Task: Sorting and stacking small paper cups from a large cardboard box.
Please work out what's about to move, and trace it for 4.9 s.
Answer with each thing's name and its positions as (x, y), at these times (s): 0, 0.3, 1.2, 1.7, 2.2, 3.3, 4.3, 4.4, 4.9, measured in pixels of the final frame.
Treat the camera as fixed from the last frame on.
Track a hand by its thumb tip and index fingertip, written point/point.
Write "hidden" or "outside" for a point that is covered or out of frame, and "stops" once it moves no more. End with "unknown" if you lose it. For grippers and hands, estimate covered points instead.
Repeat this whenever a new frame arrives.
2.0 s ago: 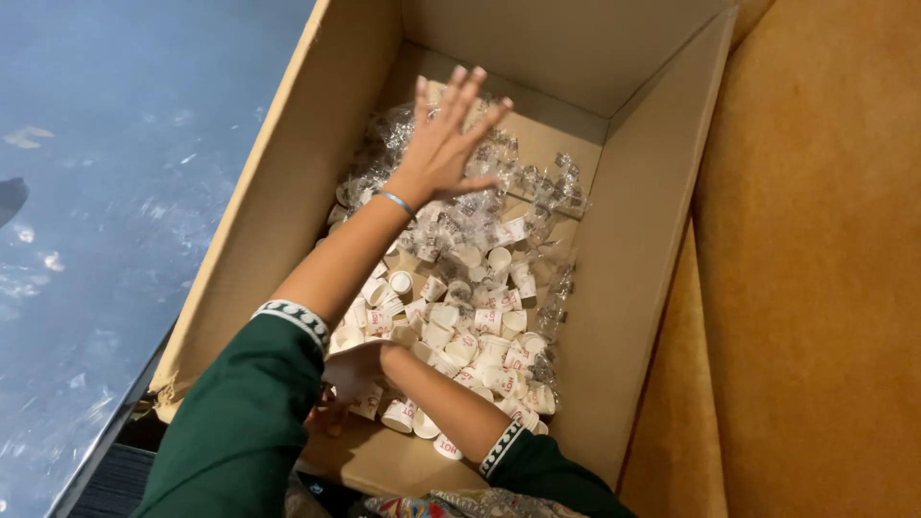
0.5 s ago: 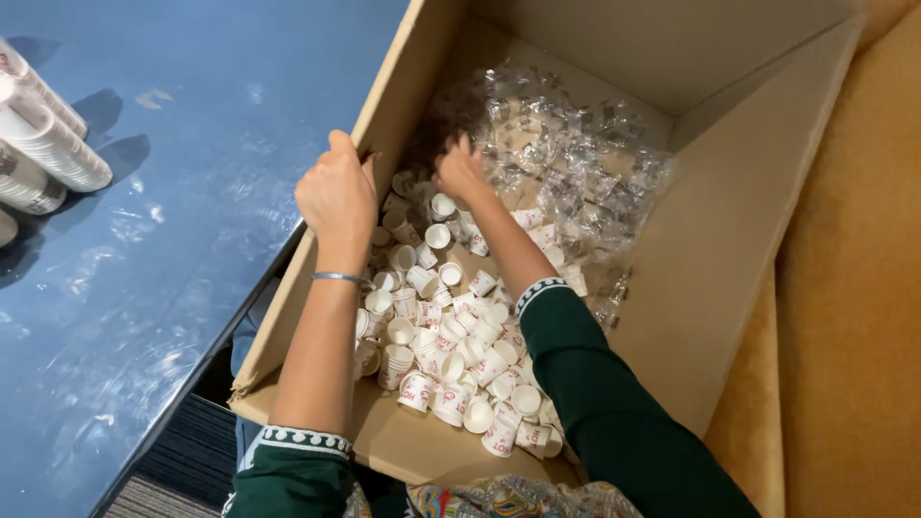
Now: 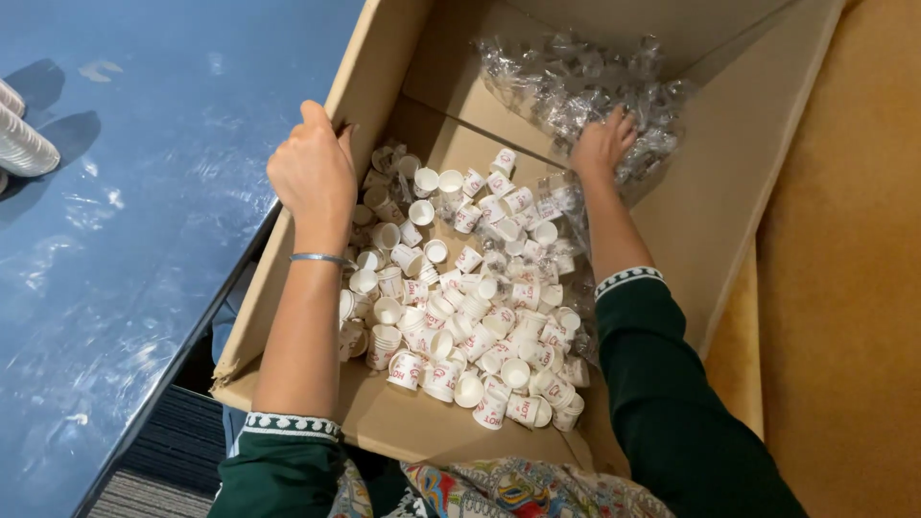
large cardboard box: (518, 216) (523, 213) (558, 274) stops
crumpled clear plastic wrappers: (583, 108) (579, 118) (609, 171) stops
stack of white paper cups: hidden hidden hidden hidden (470, 267) (444, 215) (445, 218) (452, 224) (467, 235)
small white paper cup: hidden hidden hidden hidden hidden hidden (518, 239) (509, 228) (480, 235)
left hand: (350, 127)/(315, 132) (351, 128)/(317, 134) (389, 168)/(385, 127) (429, 223)/(436, 203) (434, 225)/(432, 206) (435, 206)/(437, 201) (434, 207)/(438, 204) (444, 210)/(449, 210) (460, 228)/(465, 212)
right hand: (580, 149)/(586, 141) (505, 145)/(500, 126) (535, 248)/(539, 227) (507, 314)/(482, 303) (477, 278)/(474, 265) (473, 235)/(489, 220) (511, 253)/(512, 224) (510, 241)/(511, 211) (485, 242)/(482, 213)

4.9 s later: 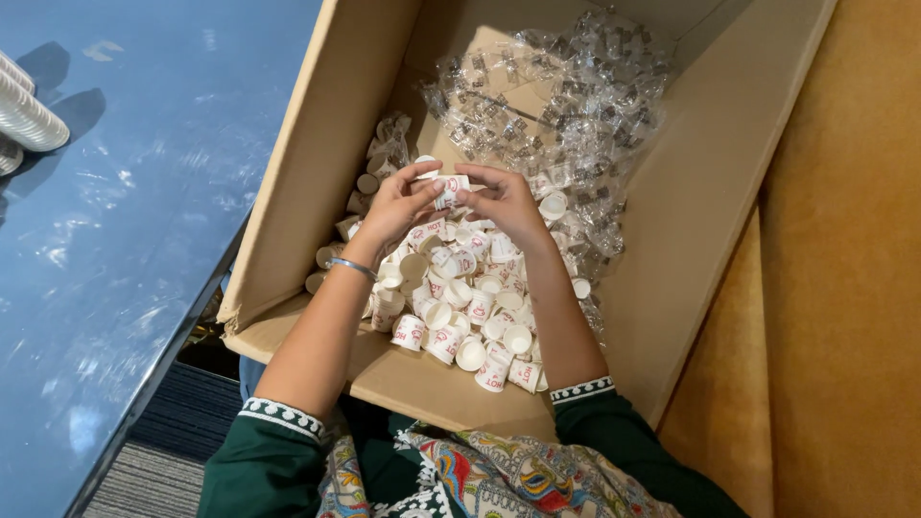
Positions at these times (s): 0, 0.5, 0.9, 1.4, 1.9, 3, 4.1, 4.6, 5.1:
stack of white paper cups: (443, 190) (440, 190) (444, 195) (431, 186) (435, 189) (425, 188) stops
small white paper cup: hidden (472, 231) (467, 191) hidden hidden hidden hidden hidden hidden
small white paper cup: hidden hidden hidden hidden (505, 171) (487, 162) (457, 179) hidden hidden
left hand: (436, 183)/(441, 168) (430, 180)/(432, 177) (436, 187)/(445, 184) (420, 177)/(424, 176) (423, 180)/(430, 179) (407, 179)/(420, 175) (427, 180)/(428, 182) (420, 172)/(423, 169) (420, 183)/(418, 176)
right hand: (460, 194)/(458, 167) (478, 250)/(465, 221) (451, 213)/(449, 165) (484, 219)/(474, 199) (512, 154)/(509, 148) (474, 166)/(488, 143) (462, 186)/(470, 193) (449, 200)/(448, 184) (444, 225)/(450, 214)

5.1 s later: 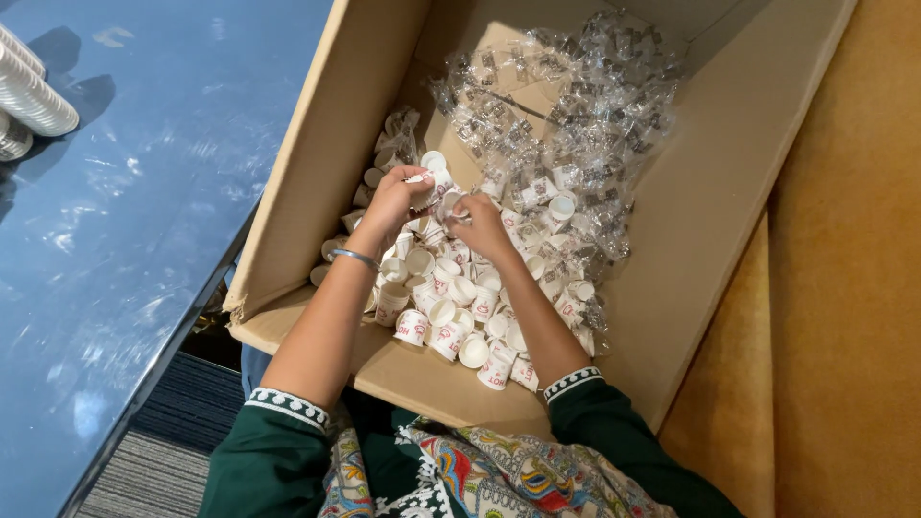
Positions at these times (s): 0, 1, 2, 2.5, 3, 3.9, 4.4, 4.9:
stack of white paper cups: (427, 186) (426, 175) (414, 168) (401, 159) (438, 178) (413, 162) (424, 171) (437, 192)
small white paper cup: hidden hidden hidden (488, 171) (467, 168) hidden hidden hidden
small white paper cup: hidden hidden hidden hidden hidden (461, 214) (487, 188) (458, 185)
left hand: (429, 181)/(427, 174) (436, 179)/(430, 167) (421, 168)/(411, 162) (411, 158)/(401, 152) (435, 180)/(440, 171) (415, 159)/(412, 155) (424, 168)/(423, 162) (429, 188)/(435, 182)
right hand: (451, 225)/(457, 213) (464, 195)/(466, 169) (429, 229)/(420, 215) (477, 188)/(479, 178) (465, 180)/(463, 152) (447, 221)/(452, 181) (491, 196)/(495, 169) (466, 186)/(468, 168)

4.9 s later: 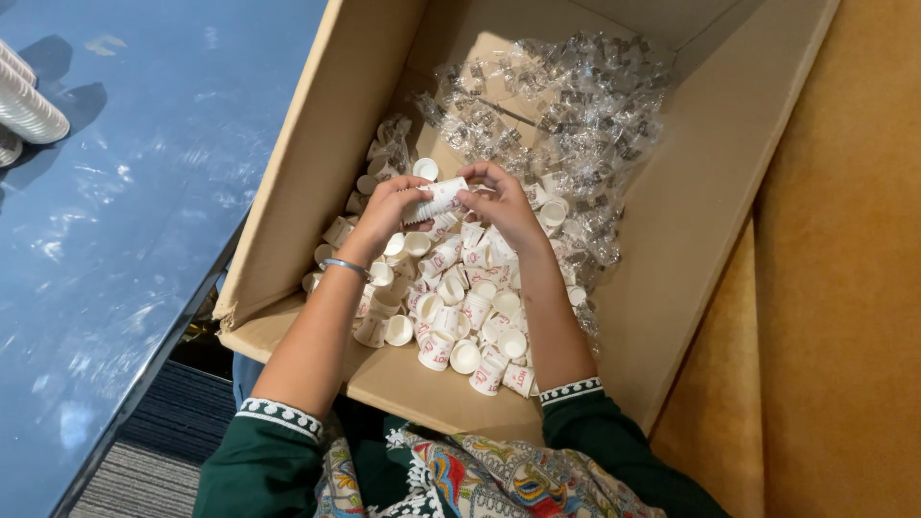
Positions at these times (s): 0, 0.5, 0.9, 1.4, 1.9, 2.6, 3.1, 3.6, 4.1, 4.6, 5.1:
stack of white paper cups: (433, 200) (431, 198) (421, 188) (416, 190) (416, 190) (417, 190) (416, 191) (422, 199) (414, 186) (417, 192) (423, 203)
small white paper cup: hidden hidden hidden hidden (442, 239) (432, 245) (460, 199) (443, 192) hidden hidden hidden
small white paper cup: hidden hidden hidden hidden hidden hidden hidden (428, 270) (430, 270) (431, 245) (446, 200)
left hand: (425, 196)/(431, 190) (419, 191)/(425, 189) (432, 185)/(418, 181) (426, 185)/(414, 181) (426, 185)/(413, 181) (428, 185)/(414, 182) (427, 185)/(415, 184) (429, 187)/(429, 187) (424, 182)/(417, 177) (426, 187)/(420, 181) (431, 196)/(430, 191)
right hand: (462, 194)/(463, 176) (449, 199)/(449, 180) (457, 180)/(450, 164) (439, 229)/(450, 204) (453, 238)/(438, 223) (446, 242)/(434, 228) (463, 218)/(455, 185) (438, 208)/(436, 175) (437, 264)/(442, 267) (446, 240)/(446, 241) (452, 218)/(457, 201)

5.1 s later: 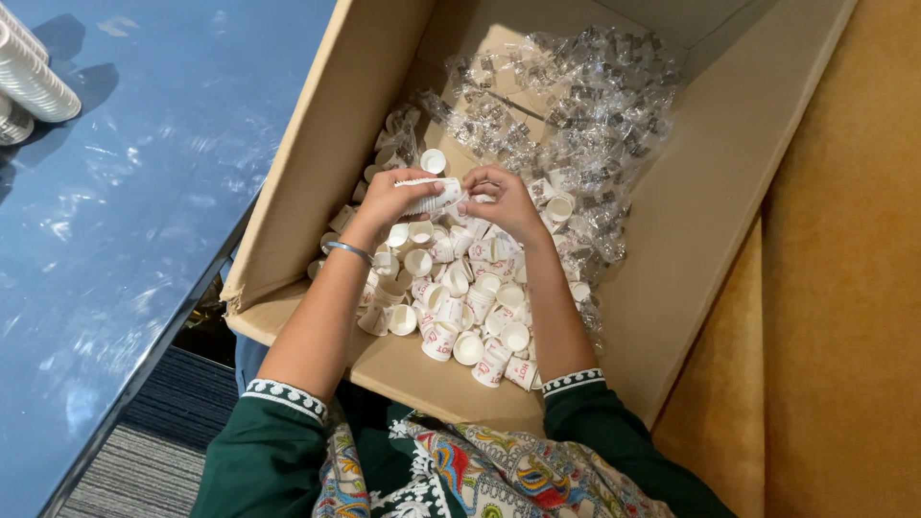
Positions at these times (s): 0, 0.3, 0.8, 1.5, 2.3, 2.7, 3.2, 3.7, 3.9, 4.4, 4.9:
stack of white paper cups: (429, 196) (430, 199) (416, 170) (424, 178) (421, 166) (424, 173) (428, 185) (417, 184) (408, 172) (423, 197) (409, 184)
small white paper cup: hidden hidden (428, 262) (449, 174) hidden hidden hidden hidden hidden hidden hidden
small white paper cup: hidden hidden hidden hidden (433, 201) (434, 205) (461, 173) hidden hidden hidden hidden
left hand: (437, 189)/(436, 184) (444, 192)/(443, 187) (424, 163)/(421, 159) (435, 174)/(430, 169) (430, 168)/(420, 163) (432, 176)/(424, 170) (433, 183)/(427, 182) (426, 174)/(423, 188) (418, 168)/(413, 179) (432, 193)/(418, 203) (428, 178)/(419, 187)
right hand: (458, 212)/(463, 195) (451, 178)/(460, 149) (426, 252)/(427, 244) (465, 176)/(459, 179) (435, 226)/(435, 218) (445, 217)/(452, 212) (464, 182)/(470, 183) (466, 185)/(462, 161) (448, 192)/(451, 176) (461, 185)/(460, 188) (455, 200)/(450, 189)

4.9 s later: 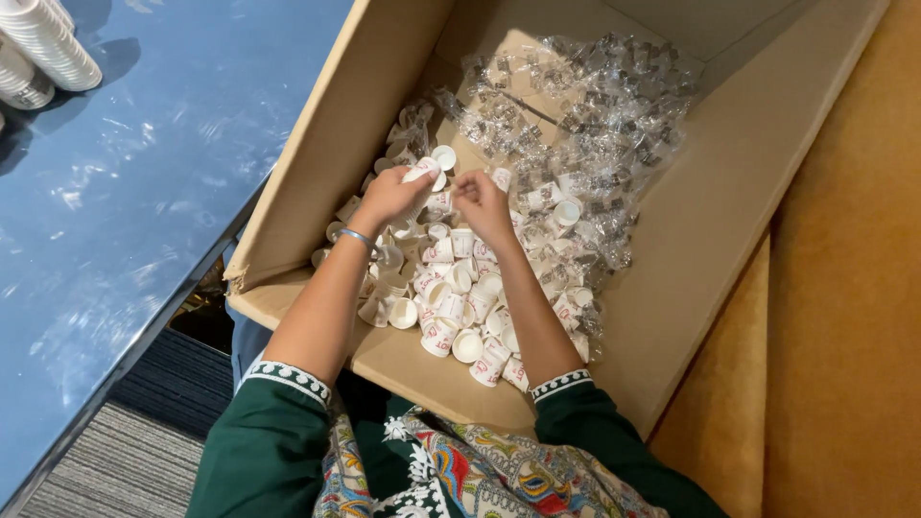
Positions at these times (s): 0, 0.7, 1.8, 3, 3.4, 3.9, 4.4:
large cardboard box: (537, 191) (537, 191) (537, 191) (537, 191) (537, 191) (537, 191) (521, 169)
crumpled clear plastic wrappers: (587, 114) (587, 114) (587, 114) (548, 116) (538, 110) (548, 97) (549, 107)
stack of white paper cups: (414, 181) (407, 171) (436, 229) (453, 228) (473, 235) (472, 202) (358, 92)
small white paper cup: hidden (442, 229) (460, 214) hidden hidden hidden hidden
left hand: (434, 176)/(424, 184) (426, 167)/(415, 174) (457, 217)/(460, 199) (465, 235)/(454, 213) (486, 251)/(479, 226) (485, 209)/(464, 192) (370, 90)/(337, 92)
right hand: (460, 199)/(456, 188) (455, 224)/(458, 213) (469, 167)/(445, 176) (588, 101)/(595, 73) (544, 198)/(573, 169) (582, 89)/(649, 57) (474, 181)/(471, 166)

